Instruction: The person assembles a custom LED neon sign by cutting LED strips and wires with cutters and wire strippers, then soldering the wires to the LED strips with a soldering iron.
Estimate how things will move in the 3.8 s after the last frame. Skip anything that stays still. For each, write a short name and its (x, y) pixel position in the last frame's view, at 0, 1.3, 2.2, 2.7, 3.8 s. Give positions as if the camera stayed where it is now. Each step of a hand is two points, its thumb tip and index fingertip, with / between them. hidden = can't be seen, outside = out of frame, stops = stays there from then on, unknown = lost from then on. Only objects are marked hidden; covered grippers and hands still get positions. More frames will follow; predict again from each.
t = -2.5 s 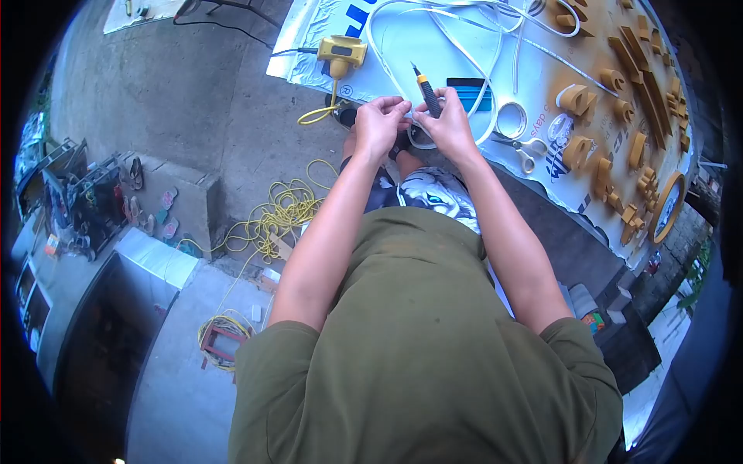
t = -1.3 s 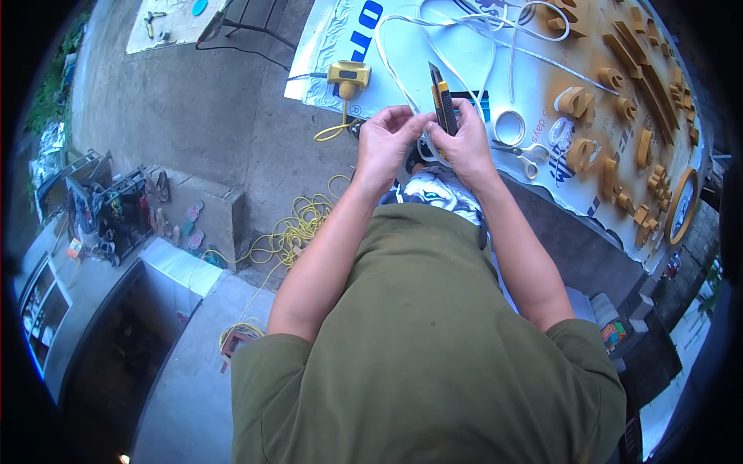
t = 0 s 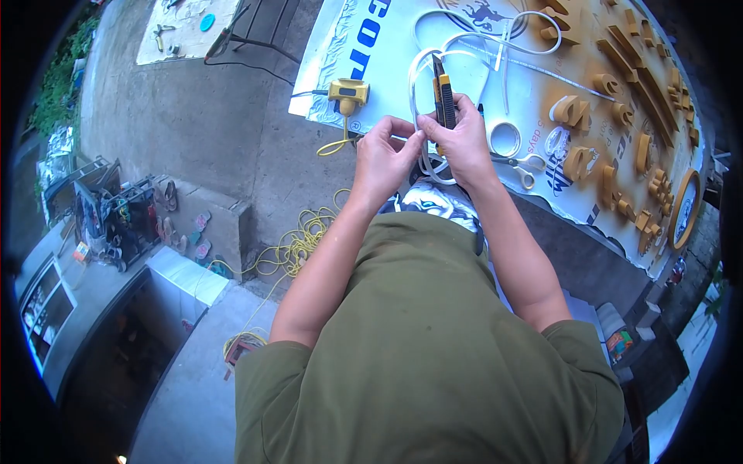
yellow and black utility knife: (443, 97) (436, 98) (435, 97) (436, 120) (445, 104)
thin white LED strip: (467, 55) (449, 84) (458, 73) (442, 76) (460, 96)
long white silicone neon tube: (414, 72) (408, 68) (404, 64) (396, 63) (426, 70)
left hand: (420, 134)/(412, 132) (404, 115)/(404, 118) (403, 116)/(403, 119) (392, 110)/(392, 112) (405, 117)/(405, 115)
right hand: (418, 117)/(435, 102) (409, 120)/(429, 98) (413, 117)/(427, 101) (431, 132)/(444, 115) (418, 99)/(425, 93)

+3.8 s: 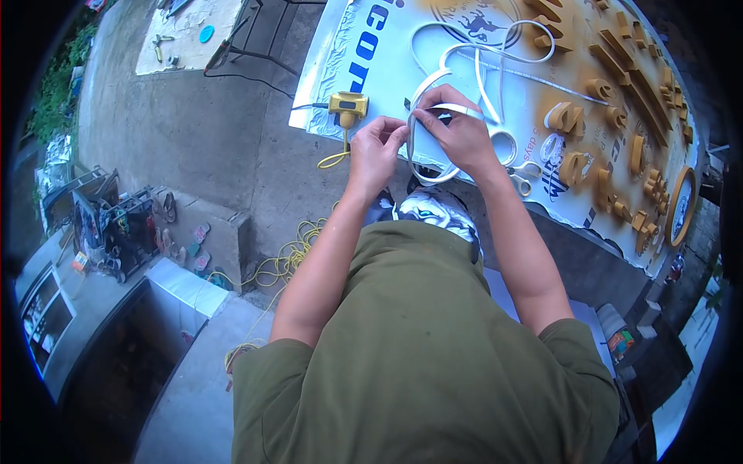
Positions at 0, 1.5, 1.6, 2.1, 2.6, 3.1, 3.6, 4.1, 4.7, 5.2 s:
yellow and black utility knife: (445, 117) (420, 119) stops
thin white LED strip: (459, 109) (451, 156) (452, 154) (454, 144) (449, 145) (444, 142) (446, 146) (446, 132) (437, 97) (547, 83)
long white silicone neon tube: (425, 84) (402, 60) (402, 64) (374, 58) (375, 73) (372, 61) (384, 60) (396, 90) (365, 49) (391, 18)
left hand: (405, 130)/(404, 128) (393, 107)/(394, 109) (393, 108)/(396, 110) (374, 103)/(386, 106) (400, 135)/(399, 124) (392, 127)/(379, 115) (396, 142)/(392, 128) (389, 136)/(389, 122) (377, 128)/(377, 125) (385, 105)/(387, 100)
right hand: (419, 113)/(424, 107) (412, 140)/(411, 127) (414, 139)/(415, 130) (419, 135)/(423, 121) (413, 139)/(419, 127) (409, 154)/(407, 140) (415, 146)/(414, 141) (413, 141)/(417, 130) (424, 95)/(421, 92) (619, 89)/(609, 81)

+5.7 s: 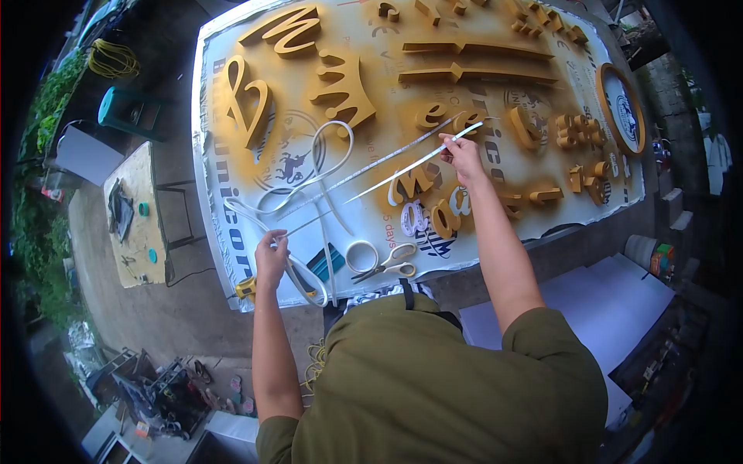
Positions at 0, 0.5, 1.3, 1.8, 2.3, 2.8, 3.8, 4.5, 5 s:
thin white LED strip: (377, 186) (364, 182) (361, 179) (340, 188) (285, 205) (250, 241) (225, 298) hidden hidden
long white silicone neon tube: (232, 203) (234, 202) (229, 206) (229, 210) (220, 248) (216, 260) (227, 246) (218, 268) (224, 271)
left hand: (285, 238)/(285, 234) (284, 240)/(282, 239) (287, 231)/(285, 232) (274, 258)/(276, 256) (262, 299)/(259, 286) (249, 302)/(247, 296) (250, 299)/(249, 296) (242, 301)/(245, 295) (244, 293)/(245, 290)
right hand: (445, 138)/(438, 136) (430, 132)/(422, 141) (434, 130)/(428, 136) (430, 124)/(422, 131) (376, 146)/(370, 148) (312, 227)/(310, 211) (196, 293)/(199, 291) (184, 328)/(184, 325) (158, 303)/(158, 299)

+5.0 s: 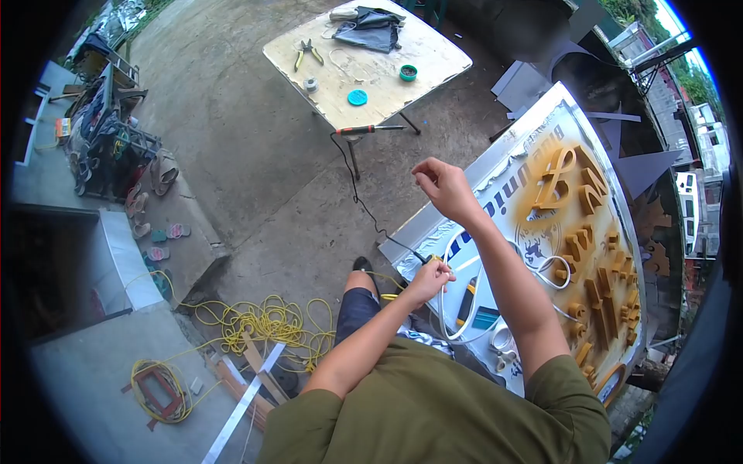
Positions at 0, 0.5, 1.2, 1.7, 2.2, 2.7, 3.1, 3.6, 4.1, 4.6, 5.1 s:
thin white LED strip: hidden hidden (488, 255) (511, 270) (515, 280) (522, 283) (518, 289) (510, 294) (510, 295) (509, 294) (498, 290)
long white silicone neon tube: (453, 240) (470, 231) (493, 218) (504, 239) (501, 245) (498, 249) (493, 251) (489, 249) stops
white-handled scissors: (504, 358) (504, 358) (504, 358) (504, 358) (502, 362) (501, 339) (497, 329) stops
left hand: (447, 274)/(448, 273) (449, 266)/(447, 267) (466, 266)/(464, 265) (494, 288)/(490, 286) (502, 293)/(497, 294) (503, 297)/(498, 298) (498, 301)/(492, 304) (498, 301)/(491, 305) (499, 301)/(491, 306) (496, 301)/(490, 307) (492, 300)/(488, 303)
right hand: (418, 178)/(416, 174) (318, 104)/(316, 102) (480, 329)/(482, 324) (511, 367)/(516, 356) (505, 374)/(512, 366) (494, 361)/(493, 345) (491, 352)/(491, 338) (489, 347)/(496, 338) (488, 345)/(495, 339) stops

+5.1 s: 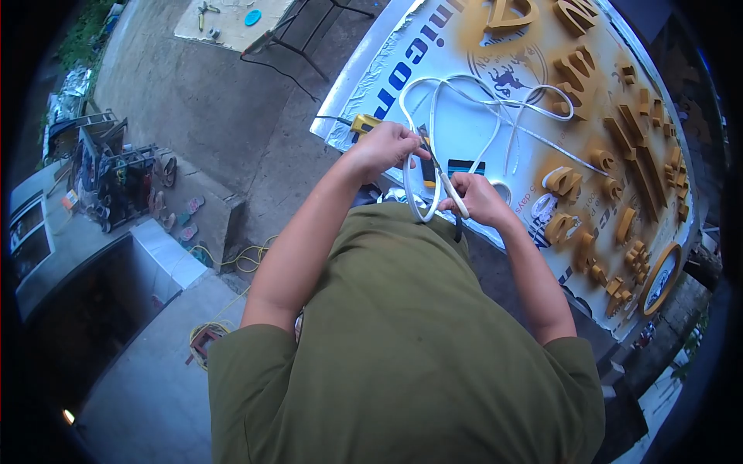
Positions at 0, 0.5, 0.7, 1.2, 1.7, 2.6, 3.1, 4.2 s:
thin white LED strip: (425, 125) (420, 101) (430, 93) (433, 89) (432, 116) (136, 107) (103, 203) (79, 139)
long white silicone neon tube: (407, 87) (411, 54) stops
white-handled scissors: (445, 177) (497, 181) (507, 195) (525, 214) (524, 211) (521, 217) stops
left hand: (419, 140)/(420, 147) (387, 124)/(387, 108) (407, 117)/(406, 97) (419, 110)/(412, 102) (441, 105)/(433, 108) (146, 200)/(148, 187) (109, 213)/(110, 210) (81, 142)/(83, 140)
right hand: (436, 208)/(451, 200) (498, 205)/(506, 200) (506, 223)/(514, 218) (520, 232)/(529, 229) (523, 228)/(534, 224) (349, 168)/(352, 155) (209, 222)/(208, 211) (160, 125)/(161, 118)

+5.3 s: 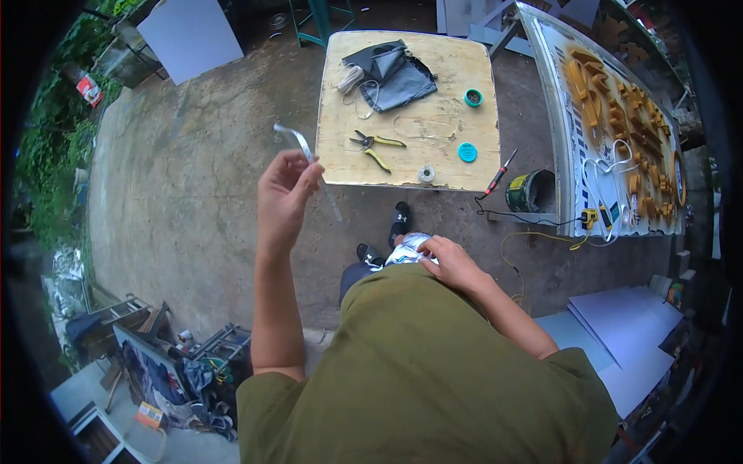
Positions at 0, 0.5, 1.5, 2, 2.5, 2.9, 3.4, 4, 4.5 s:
thin white LED strip: (306, 151) (369, 29) (409, 111) (412, 111) (414, 115) (420, 104) stops
short thin white wire: (409, 133) (409, 133) (409, 133) (420, 141) (453, 124) (413, 136) (413, 123) (433, 154) (430, 159)
left hand: (317, 166)/(315, 158) (384, 44)/(381, 41) (372, 132)/(369, 130) (370, 137)/(367, 135) (372, 143)/(368, 140) (407, 106)/(405, 98) (413, 115)/(410, 112) (428, 144)/(425, 139) (433, 155)/(433, 150)
right hand: (421, 261)/(421, 252) (442, 207)/(444, 199) (421, 160)/(424, 160) (435, 137)/(445, 139) (459, 121)/(462, 122) (427, 124)/(429, 124) (422, 113)/(418, 114) (434, 145)/(431, 144) (444, 153)/(442, 156)

